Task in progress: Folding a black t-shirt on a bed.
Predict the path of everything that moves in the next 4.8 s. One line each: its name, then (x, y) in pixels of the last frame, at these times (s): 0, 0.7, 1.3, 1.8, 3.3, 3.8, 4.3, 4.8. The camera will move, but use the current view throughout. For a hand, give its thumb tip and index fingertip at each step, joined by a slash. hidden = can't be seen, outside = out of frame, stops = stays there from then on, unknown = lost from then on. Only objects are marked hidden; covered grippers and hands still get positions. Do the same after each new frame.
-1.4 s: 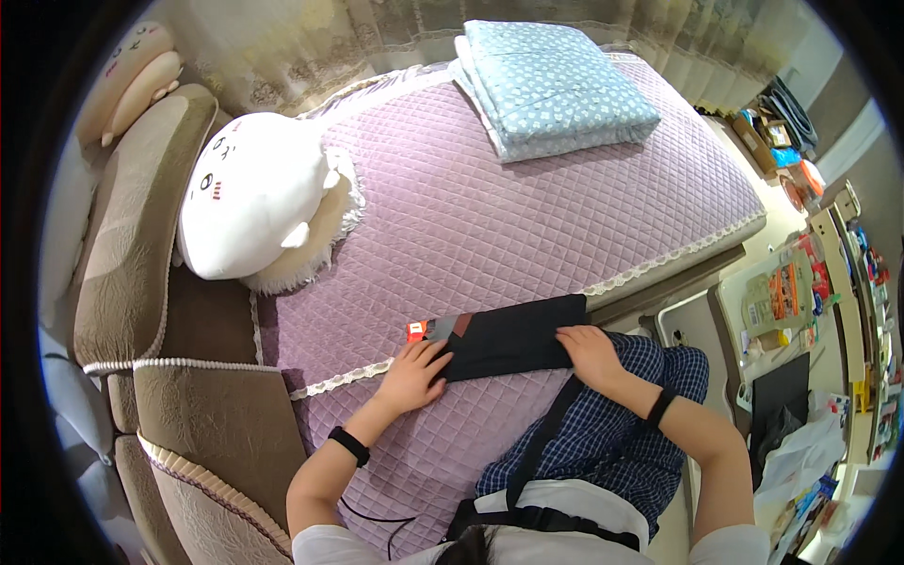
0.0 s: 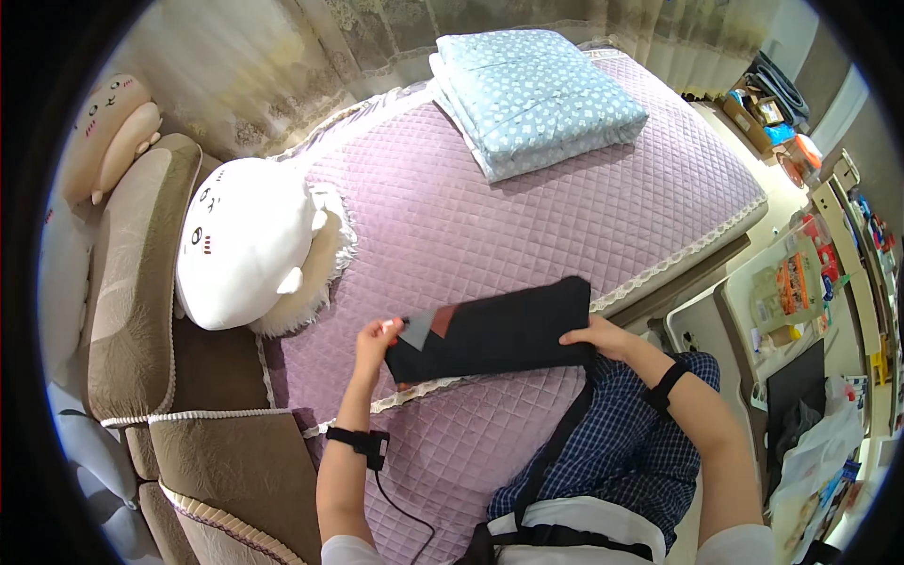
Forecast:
black t-shirt: (492, 333) (481, 317) (475, 334) (464, 340) (456, 338) (461, 341) stops
left hand: (401, 323)/(399, 328) (512, 335)/(502, 303) (493, 364)/(489, 348) (425, 330)/(450, 338) (477, 361)/(474, 339) (411, 325)/(400, 316) (411, 316)/(408, 322) (416, 327)/(415, 338)
right hand: (564, 341)/(556, 329) (542, 302)/(549, 306) (518, 302)/(509, 292) (475, 325)/(477, 323) (448, 339)/(439, 317) (485, 296)/(486, 300) (475, 299)/(482, 293) (471, 302)/(473, 295)

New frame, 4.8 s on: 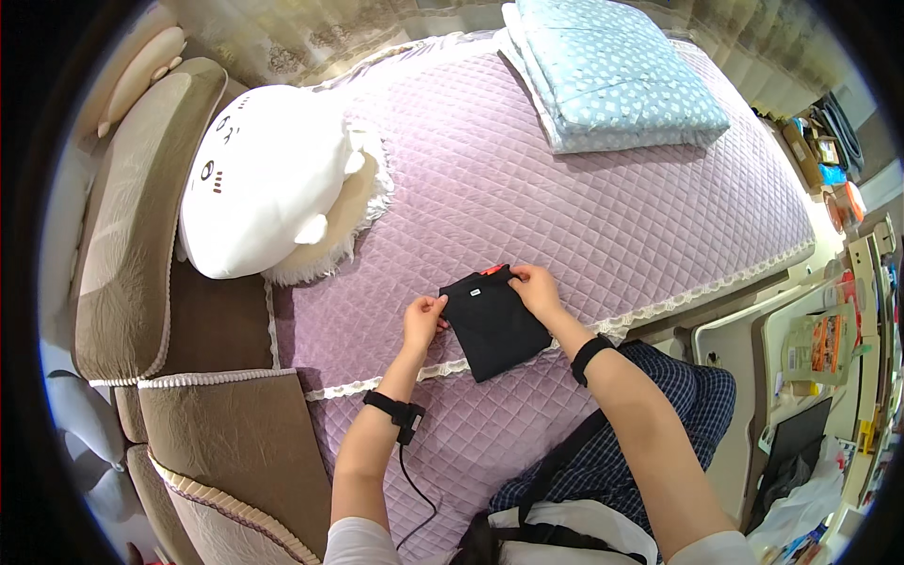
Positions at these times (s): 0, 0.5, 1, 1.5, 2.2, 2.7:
black t-shirt: (493, 322) (495, 321) (488, 319) (503, 248) (519, 241) (511, 249)
left hand: (446, 296)/(442, 308) (491, 322)/(492, 294) (454, 333)/(454, 334) (472, 240)/(477, 243) (538, 249)/(536, 218) (517, 254)/(512, 225)
right hand: (511, 280)/(514, 272) (500, 282)/(499, 277) (519, 325)/(530, 318) (540, 256)/(543, 239) (544, 260)/(549, 231) (522, 282)/(529, 249)

